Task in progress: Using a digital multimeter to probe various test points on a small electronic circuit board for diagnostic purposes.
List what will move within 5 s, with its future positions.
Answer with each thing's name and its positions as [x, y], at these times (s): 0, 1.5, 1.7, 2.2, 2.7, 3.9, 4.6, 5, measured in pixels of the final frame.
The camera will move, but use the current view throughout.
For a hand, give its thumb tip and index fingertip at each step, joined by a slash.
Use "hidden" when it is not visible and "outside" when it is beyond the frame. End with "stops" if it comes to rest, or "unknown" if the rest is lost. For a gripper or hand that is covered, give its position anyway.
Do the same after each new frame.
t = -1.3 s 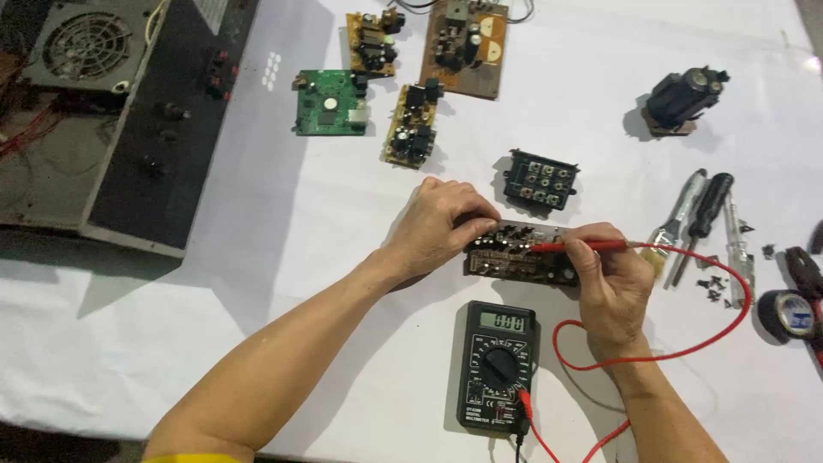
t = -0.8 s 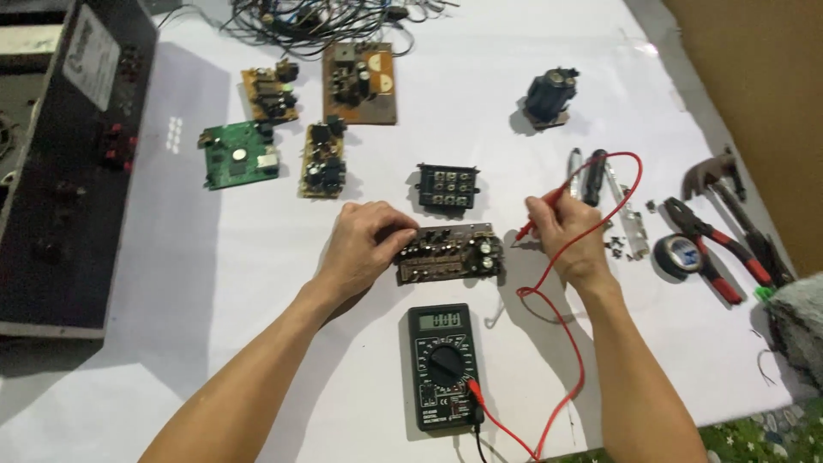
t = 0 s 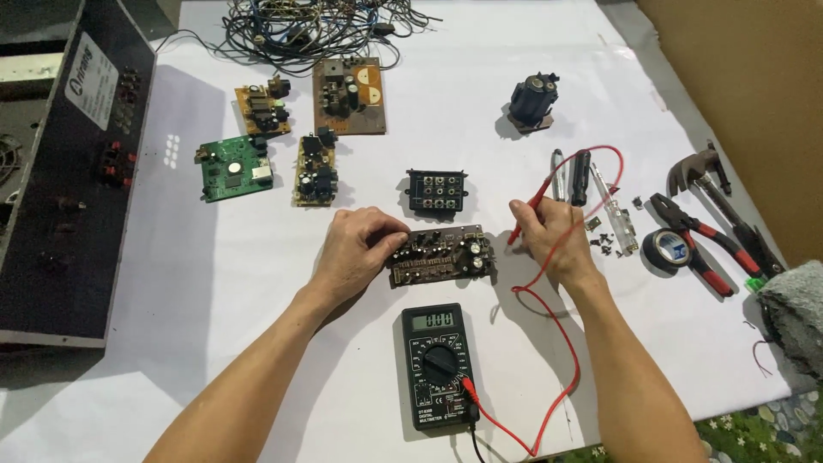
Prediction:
red multimeter test probe: [529, 211] [458, 247] [457, 247] [457, 248] [453, 252] [454, 245] [463, 244] [468, 242]
right hand: [502, 202]/[511, 233] [447, 249]/[440, 247] [448, 249]/[440, 249] [442, 250]/[437, 247] [442, 256]/[435, 251] [446, 250]/[438, 244] [456, 243]/[449, 246] [461, 240]/[458, 249]

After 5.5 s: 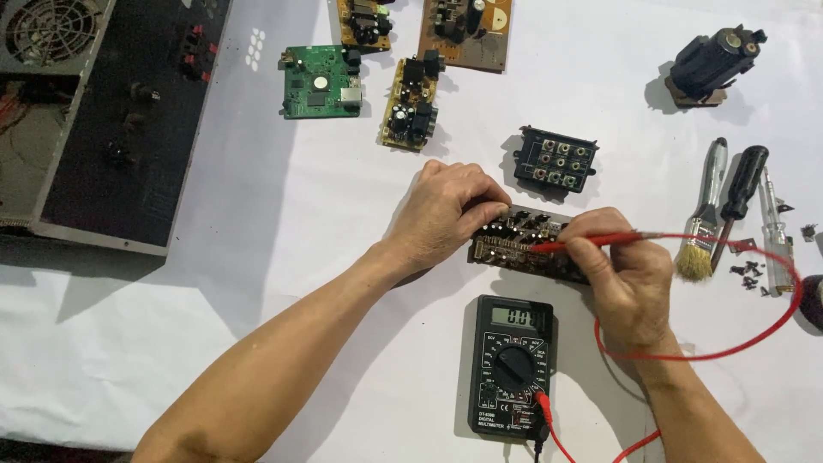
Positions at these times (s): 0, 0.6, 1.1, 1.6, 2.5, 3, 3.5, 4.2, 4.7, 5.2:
red multimeter test probe: [584, 242] [570, 248] [564, 246] [563, 246] [570, 248] [568, 249] [564, 253] [526, 314] [514, 312] [513, 309]
right hand: [575, 238]/[567, 243] [559, 247]/[548, 249] [551, 244]/[539, 247] [551, 246]/[541, 247] [560, 245]/[548, 249] [556, 245]/[549, 254] [550, 251]/[541, 252] [508, 290]/[508, 295] [508, 295]/[496, 293] [515, 290]/[500, 290]

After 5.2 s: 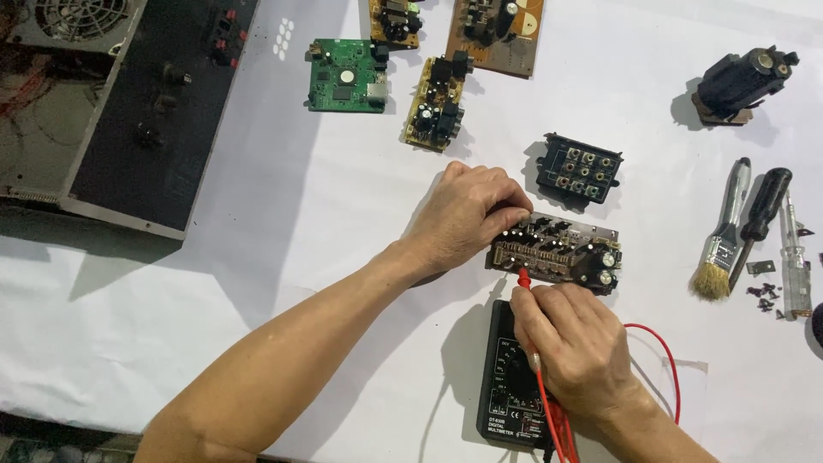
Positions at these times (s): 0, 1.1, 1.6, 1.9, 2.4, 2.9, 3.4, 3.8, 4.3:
red multimeter test probe: [531, 316] [583, 300] [565, 309] [554, 312] [580, 307] [576, 308] [569, 311] [570, 310] [562, 314]
left hand: [527, 213]/[523, 215] [535, 229]/[524, 217] stops
right hand: [535, 297]/[519, 297] [570, 288]/[557, 289] [546, 287]/[541, 291] [537, 293]/[535, 291] [568, 286]/[554, 286] [559, 286]/[550, 291] [547, 290]/[541, 296] [554, 287]/[546, 294] [543, 290]/[539, 296]

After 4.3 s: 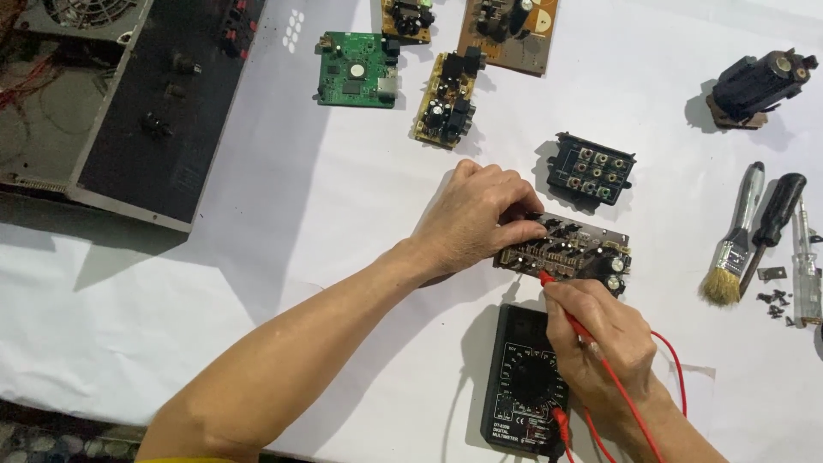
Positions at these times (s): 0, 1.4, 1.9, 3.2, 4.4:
red multimeter test probe: [572, 316] [635, 270] stops
right hand: [553, 292]/[549, 298] [622, 256]/[609, 272] stops

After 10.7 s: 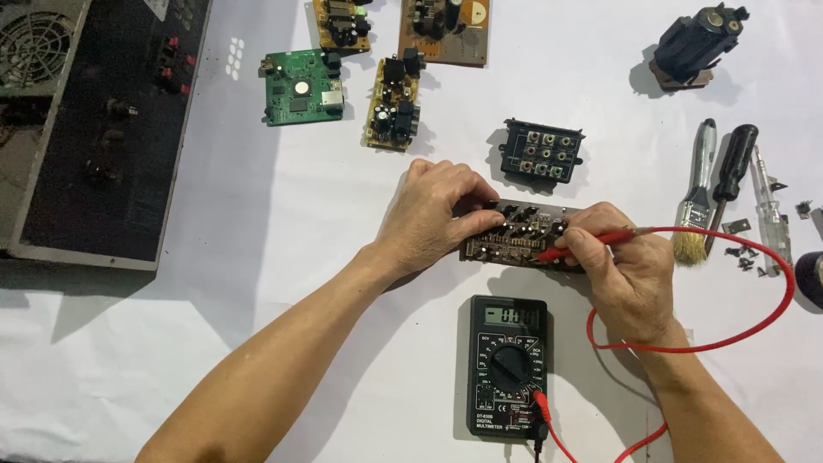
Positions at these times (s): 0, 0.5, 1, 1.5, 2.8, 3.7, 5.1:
right hand: [575, 231]/[565, 252] [574, 232]/[566, 252] [570, 235]/[564, 247] [561, 243]/[560, 255] [589, 222]/[581, 241] [590, 220]/[579, 237] [587, 221]/[579, 234]

